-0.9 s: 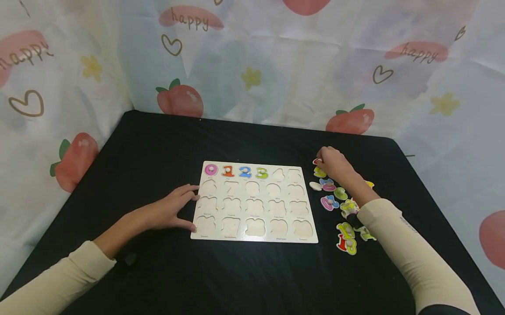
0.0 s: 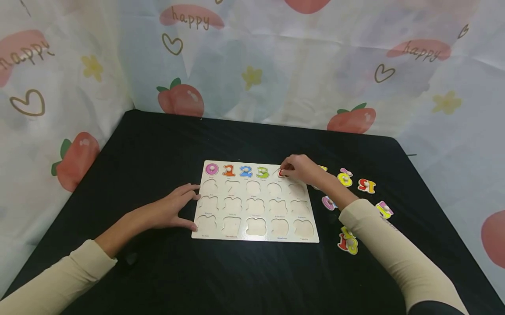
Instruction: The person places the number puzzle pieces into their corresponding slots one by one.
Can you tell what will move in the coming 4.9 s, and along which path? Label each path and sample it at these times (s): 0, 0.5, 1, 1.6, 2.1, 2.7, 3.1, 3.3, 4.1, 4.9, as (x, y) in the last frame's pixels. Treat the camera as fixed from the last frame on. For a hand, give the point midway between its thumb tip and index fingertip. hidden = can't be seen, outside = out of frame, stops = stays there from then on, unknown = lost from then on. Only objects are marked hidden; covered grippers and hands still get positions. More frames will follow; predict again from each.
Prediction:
yellow number 5 piece: (324, 169) (324, 169) (324, 169) (324, 169) (321, 171) (313, 170) (302, 172) (298, 173) stops
right hand: (290, 172) (285, 174) (289, 172) (318, 165) (330, 170) (323, 170) (312, 172) (308, 172) (304, 174) (333, 175)

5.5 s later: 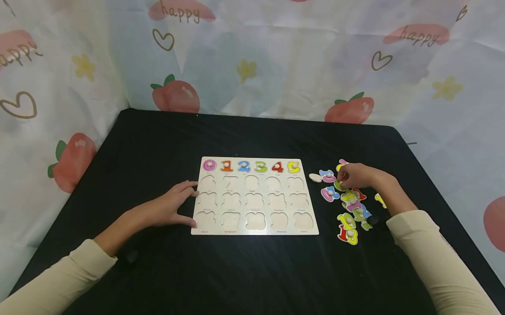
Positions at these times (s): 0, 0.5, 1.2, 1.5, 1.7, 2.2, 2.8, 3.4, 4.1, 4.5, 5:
green number 6 piece: (340, 185) (341, 182) (319, 175) (302, 173) (292, 172) (266, 175) (240, 178) (216, 182) (206, 182) stops
orange number 9 piece: (315, 178) (315, 178) (309, 177) (304, 179) stops
blue and pink number 10 piece: (327, 176) (327, 176) (315, 167) hidden hidden hidden (306, 166) stops
right hand: (348, 183) (350, 181) (328, 175) (312, 172) (302, 172) (276, 174) (251, 176) (227, 179) (215, 180) (216, 179) (228, 174)

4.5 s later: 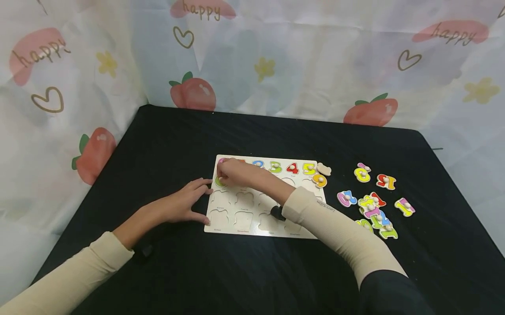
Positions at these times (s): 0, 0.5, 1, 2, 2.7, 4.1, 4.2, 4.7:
orange number 9 piece: (320, 180) (320, 180) (320, 180) (320, 180) (330, 183) stops
blue and pink number 10 piece: (324, 169) (324, 169) (329, 169) (339, 170) hidden (340, 171) stops
right hand: (231, 178) (243, 173) (309, 167) (344, 165) (343, 180) (397, 190) (392, 183) (374, 168)

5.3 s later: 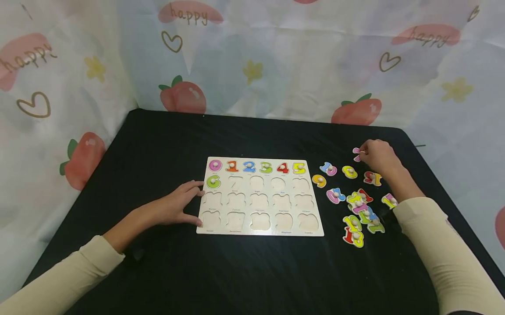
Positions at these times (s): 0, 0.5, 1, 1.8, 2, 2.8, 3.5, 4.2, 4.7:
pink number 7 piece: (358, 155) (333, 157) (298, 169) (254, 180) (248, 181) (239, 182) stops
right hand: (368, 153) (344, 156) (310, 167) (265, 179) (259, 180) (250, 180) (249, 181) (247, 179) (281, 171)

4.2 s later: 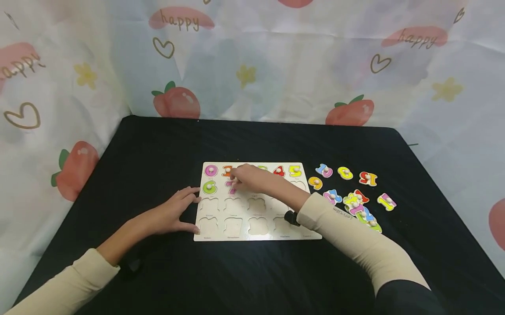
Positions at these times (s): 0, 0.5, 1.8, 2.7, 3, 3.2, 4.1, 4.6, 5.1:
yellow number 8 piece: (345, 173) (345, 173) (345, 173) (345, 173) (345, 173) (345, 173) (343, 172) (323, 174) (301, 180)
right hand: (243, 183) (277, 174) (338, 177) (373, 189) (370, 186) (363, 177) (351, 172) (334, 173) (311, 180)

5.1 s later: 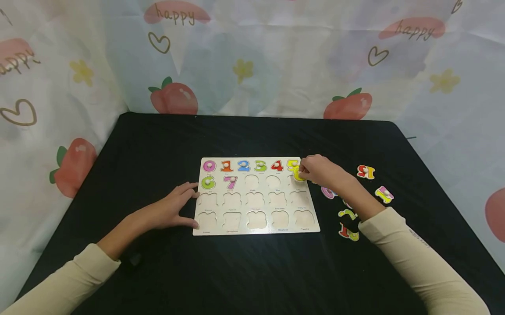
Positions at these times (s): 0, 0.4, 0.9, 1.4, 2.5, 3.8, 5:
yellow number 8 piece: (299, 174) (275, 182) (257, 182) (251, 181) stops
green and pink two-digit number piece: (354, 201) (354, 201) (354, 201) (354, 201) (354, 201) (354, 201) (370, 192)
right hand: (309, 175) (286, 182) (268, 181) (261, 182) (298, 164) (363, 191) (379, 198)

